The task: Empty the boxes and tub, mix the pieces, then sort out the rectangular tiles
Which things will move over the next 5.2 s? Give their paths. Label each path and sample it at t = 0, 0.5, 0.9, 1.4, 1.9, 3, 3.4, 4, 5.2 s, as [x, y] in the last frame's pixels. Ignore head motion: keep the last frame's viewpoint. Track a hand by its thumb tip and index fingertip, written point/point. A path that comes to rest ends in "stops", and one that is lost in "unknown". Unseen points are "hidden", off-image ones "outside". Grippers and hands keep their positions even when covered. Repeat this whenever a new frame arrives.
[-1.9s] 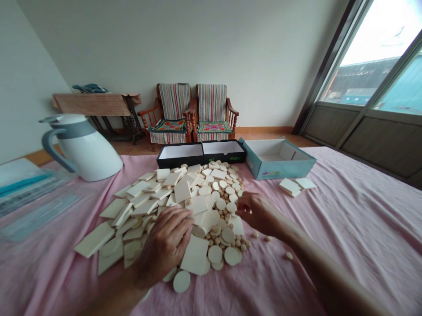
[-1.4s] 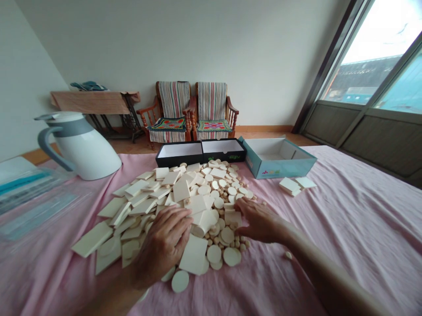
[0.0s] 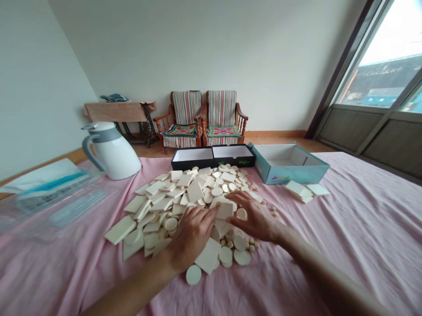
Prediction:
square wooden tile: [224, 210] [225, 203] [293, 182] [296, 187] [296, 187] [296, 187] [296, 187] hidden hidden
square wooden tile: hidden hidden [221, 213] [221, 213] [222, 209] [314, 198] stops
square wooden tile: hidden hidden hidden hidden [228, 222] [228, 222] [236, 213] [299, 188] [299, 188]
left hand: [213, 220]/[221, 209] [204, 207]/[210, 202] [199, 205]/[204, 199] [201, 201]/[198, 188] [207, 205]/[212, 198] [203, 207]/[207, 205] [211, 222]/[217, 217] [213, 223]/[221, 213] [213, 221]/[215, 220]
right hand: [231, 217]/[226, 200] [230, 211]/[221, 193] [289, 183]/[298, 173] [265, 187]/[263, 183] [236, 207]/[230, 194] [257, 196]/[252, 192] [242, 222]/[232, 205] [269, 186]/[267, 179] [265, 191]/[263, 189]

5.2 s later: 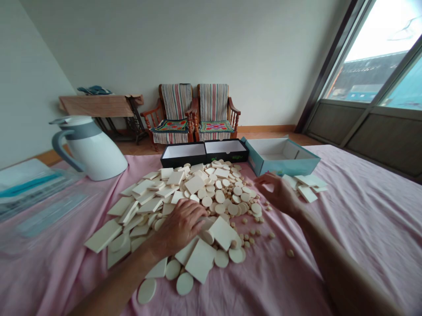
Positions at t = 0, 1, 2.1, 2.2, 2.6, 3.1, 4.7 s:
square wooden tile: [223, 233] [288, 175] [309, 194] stops
square wooden tile: hidden hidden [204, 222] [205, 222] [210, 215] [297, 182] [298, 180]
left hand: [205, 221]/[208, 219] [204, 218]/[210, 218] [201, 220]/[203, 218] [201, 219]/[203, 217] [202, 218]/[205, 208] [195, 209]/[201, 207] unknown
right hand: [258, 186]/[256, 185] [278, 176]/[282, 165] [239, 211]/[223, 199] [232, 208]/[220, 200] [220, 210]/[214, 211] [293, 180]/[294, 177] [261, 193]/[257, 195]

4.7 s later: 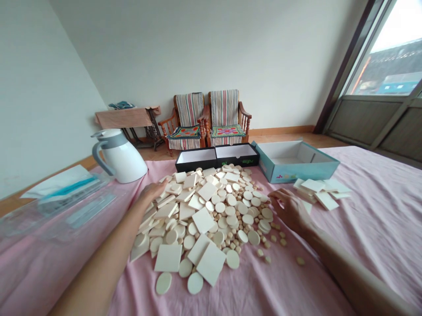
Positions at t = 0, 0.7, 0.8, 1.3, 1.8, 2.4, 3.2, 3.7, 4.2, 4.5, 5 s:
square wooden tile: hidden hidden hidden hidden hidden hidden [263, 219] [270, 211] [299, 173] [310, 183] hidden
square wooden tile: hidden hidden hidden hidden hidden hidden [254, 200] [254, 200] [254, 200] [254, 201] [315, 175]
right hand: [272, 198]/[268, 199] [270, 200]/[267, 201] [271, 200]/[268, 201] [271, 199]/[268, 202] [271, 201]/[267, 203] [270, 201]/[266, 204] [265, 220]/[258, 205] [269, 215]/[260, 197] [291, 177]/[290, 171] [256, 211]/[249, 193] [307, 178]/[315, 167]

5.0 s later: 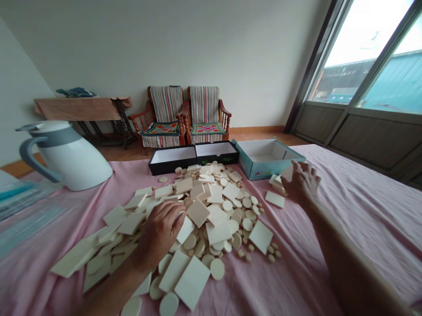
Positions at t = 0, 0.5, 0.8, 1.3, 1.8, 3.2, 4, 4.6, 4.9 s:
square wooden tile: [288, 172] [295, 176] hidden hidden hidden hidden hidden hidden hidden
square wooden tile: [275, 199] [272, 197] [280, 184] [305, 205] stops
square wooden tile: hidden [235, 177] [235, 177] [235, 177] [234, 178] [255, 181] [304, 182] [304, 182] hidden
square wooden tile: [260, 237] [260, 237] [260, 237] [260, 237] [260, 237] [260, 237] [260, 237] [264, 220] [301, 177]
right hand: [281, 175]/[288, 165] [269, 201]/[269, 197] [278, 187]/[280, 182] [255, 185]/[248, 183] [234, 179]/[231, 173] [252, 185]/[253, 173] [256, 219]/[255, 214] [264, 223]/[259, 209] [295, 180]/[303, 171]

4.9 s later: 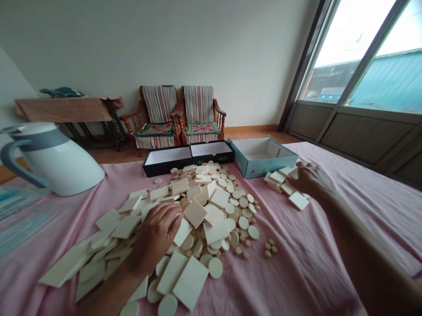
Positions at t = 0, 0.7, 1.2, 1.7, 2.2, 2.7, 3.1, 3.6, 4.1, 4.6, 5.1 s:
pile of mixed wooden tiles, discs and beads: [177, 226] [177, 226] [177, 226] [177, 226] [177, 229] [176, 228] [174, 230] [170, 231] [175, 231] stops
square wooden tile: [294, 174] [320, 194] stops
square wooden tile: [220, 197] [219, 197] [267, 177] [277, 188] [277, 188] [277, 188] [277, 188] [277, 188] [277, 188] hidden hidden
square wooden tile: hidden hidden hidden hidden hidden hidden hidden hidden [229, 193] [268, 180] [268, 188]
left hand: [181, 216]/[183, 212] [182, 216]/[185, 213] [182, 216]/[185, 212] [181, 217]/[184, 214] [193, 234]/[192, 207] [191, 229]/[191, 205] [175, 220]/[178, 199] [169, 214]/[169, 196] [230, 266]/[232, 245] [247, 270]/[249, 249] [226, 266]/[235, 253]
right hand: [288, 177]/[295, 168] [218, 206]/[218, 192] [267, 180]/[266, 169] unknown

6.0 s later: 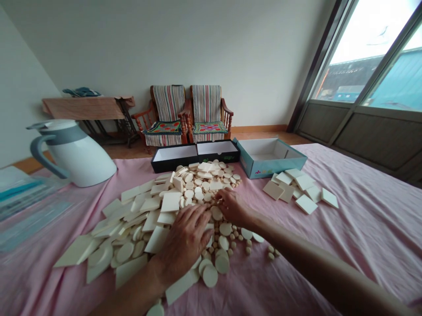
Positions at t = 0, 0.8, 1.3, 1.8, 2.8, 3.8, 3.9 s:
square wooden tile: hidden [195, 171] [260, 181] [260, 192] stops
square wooden tile: hidden hidden [205, 175] [203, 174] [209, 177] [292, 184] [292, 184]
right hand: [224, 204]/[215, 201] [202, 179]/[199, 164] [263, 186]/[260, 176] [204, 178]/[205, 171] [212, 184]/[206, 172] [230, 203]/[224, 206] [228, 204]/[224, 207]

